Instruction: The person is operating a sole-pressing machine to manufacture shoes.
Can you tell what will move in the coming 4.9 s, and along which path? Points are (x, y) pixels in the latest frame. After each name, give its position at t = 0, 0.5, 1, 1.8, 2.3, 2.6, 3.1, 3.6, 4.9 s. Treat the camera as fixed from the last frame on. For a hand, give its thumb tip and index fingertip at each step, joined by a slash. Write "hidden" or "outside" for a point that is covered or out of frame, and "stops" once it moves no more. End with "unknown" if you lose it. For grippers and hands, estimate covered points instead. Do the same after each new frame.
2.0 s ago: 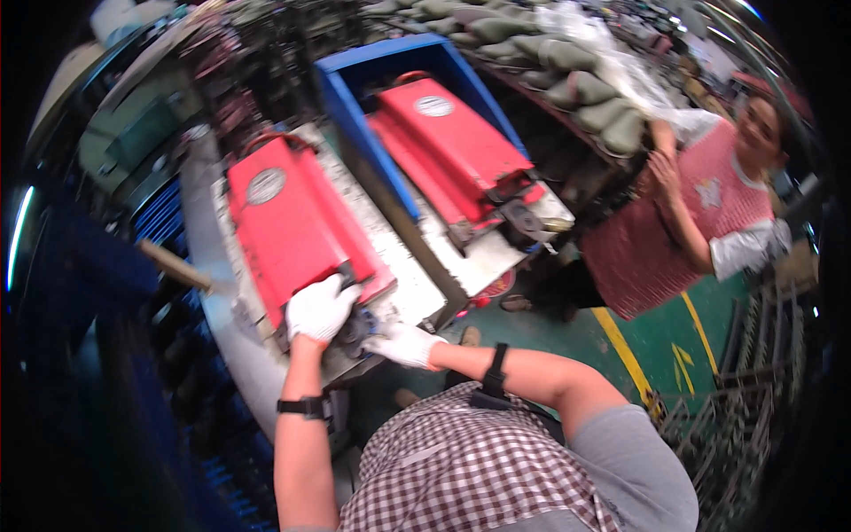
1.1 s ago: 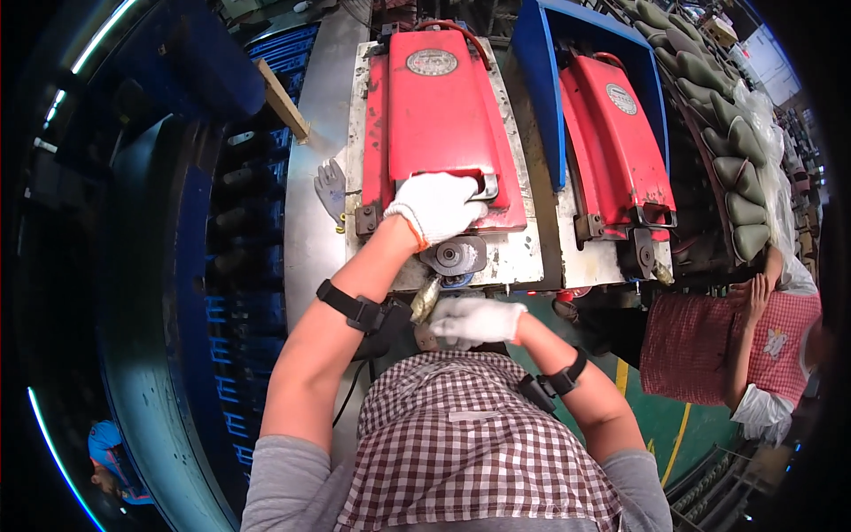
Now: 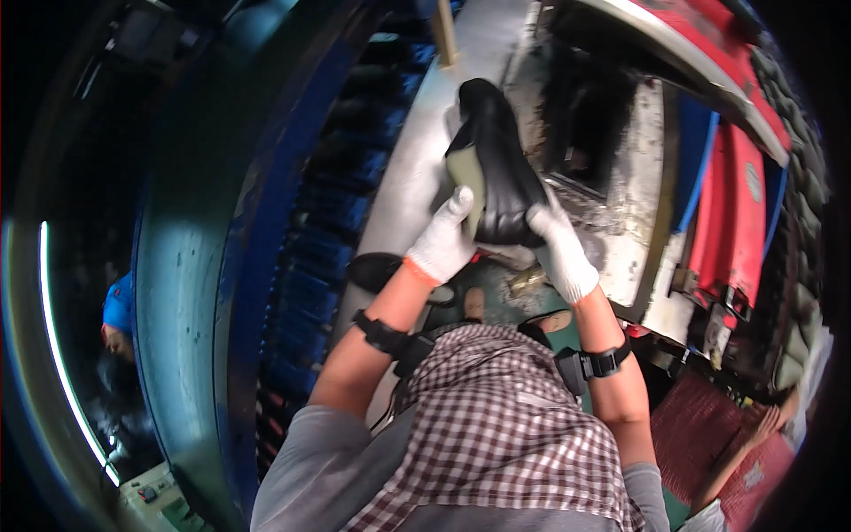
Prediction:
red press lid with grey oval label: (691, 53) (691, 53) (691, 53) (691, 53) (691, 53) (691, 53) (714, 50) (662, 114) (595, 117)
black shoe on green last: (492, 166) (320, 234) (311, 199) (311, 199) hidden hidden hidden hidden hidden
black shoe on green last: (386, 273) (386, 273) (386, 273) (410, 282) (478, 249) (598, 143) (605, 109) hidden hidden
left hand: (459, 189)/(487, 178) (306, 210)/(308, 215) (309, 210)/(304, 210) (348, 262)/(359, 261) (353, 140)/(367, 126) (449, 46)/(430, 5) unknown
right hand: (534, 204)/(523, 173) (543, 228)/(546, 212) (544, 233)/(546, 222) (446, 268)/(442, 273) (491, 271)/(451, 241) (581, 164)/(578, 142) (553, 145)/(589, 118) (542, 304)/(532, 300) unknown

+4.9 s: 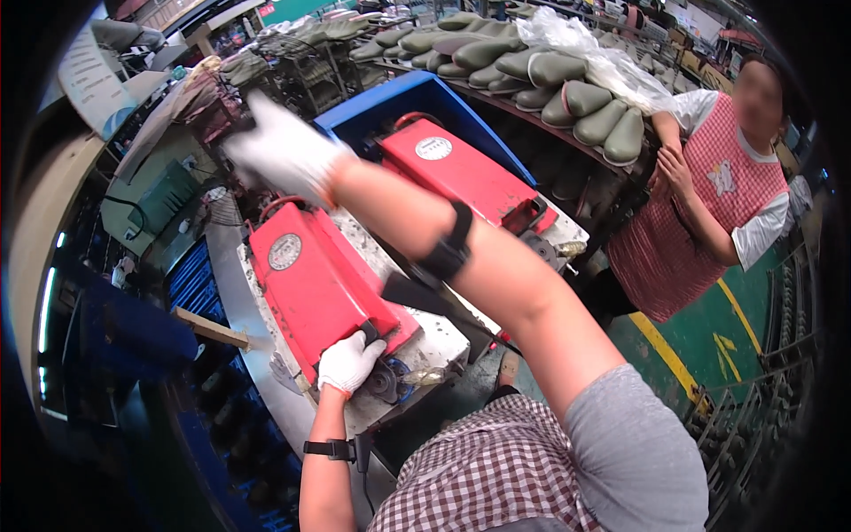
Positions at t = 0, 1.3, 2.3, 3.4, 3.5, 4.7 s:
red press lid with white oval label: (459, 180) (459, 180) (463, 171) (438, 84) stops
dark metal latch with tape-wrapped lever: (564, 250) (560, 259) (549, 285) stops
black shoe on green last: hidden hidden hidden (333, 392) (327, 430) outside
left hand: (385, 340)/(368, 348) (350, 334)/(348, 339) (523, 210)/(528, 196) (351, 430)/(351, 400) (341, 459)/(342, 436) outside
right hand: (240, 153)/(257, 112) (565, 241)/(571, 240) (531, 265)/(527, 257) (397, 386)/(361, 358) (394, 391)/(359, 369) (421, 381)/(401, 359)

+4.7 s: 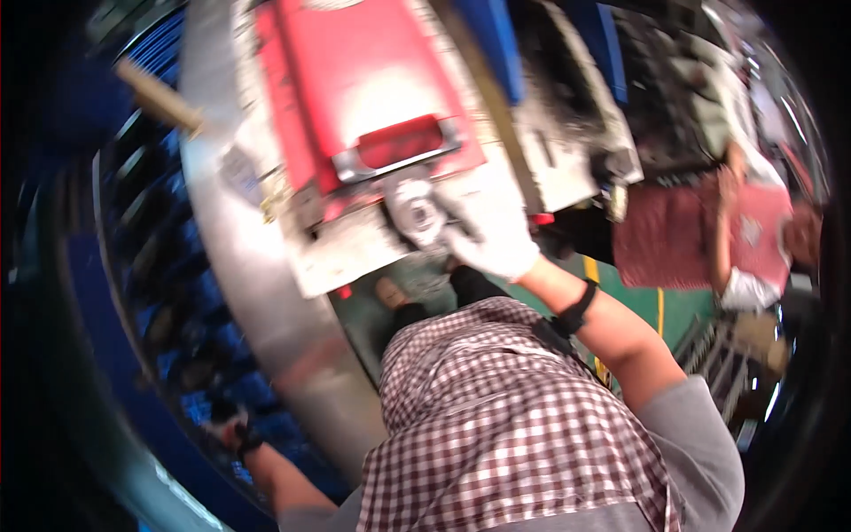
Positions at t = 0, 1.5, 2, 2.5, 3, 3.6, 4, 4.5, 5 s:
red press lid with white oval label: outside outside outside (658, 39) (605, 43) (580, 52) stops
dark metal latch with tape-wrapped lever: (617, 197) (617, 197) (617, 197) (617, 197) (617, 197) (630, 181) (645, 177) (654, 185) (654, 185)
black shoe on green last: hidden (574, 44) (566, 43) (557, 74) hidden hidden hidden hidden hidden
left hand: (208, 414)/(214, 403) (693, 15)/outside unknown
right hand: (452, 232)/(438, 192) (572, 82)/(580, 53) (563, 85)/(573, 56) (556, 85)/(566, 59) (621, 172)/(621, 167) (644, 196)/(627, 186) (640, 179)/(643, 169) (601, 142)/(611, 124) (603, 144)/(613, 123)

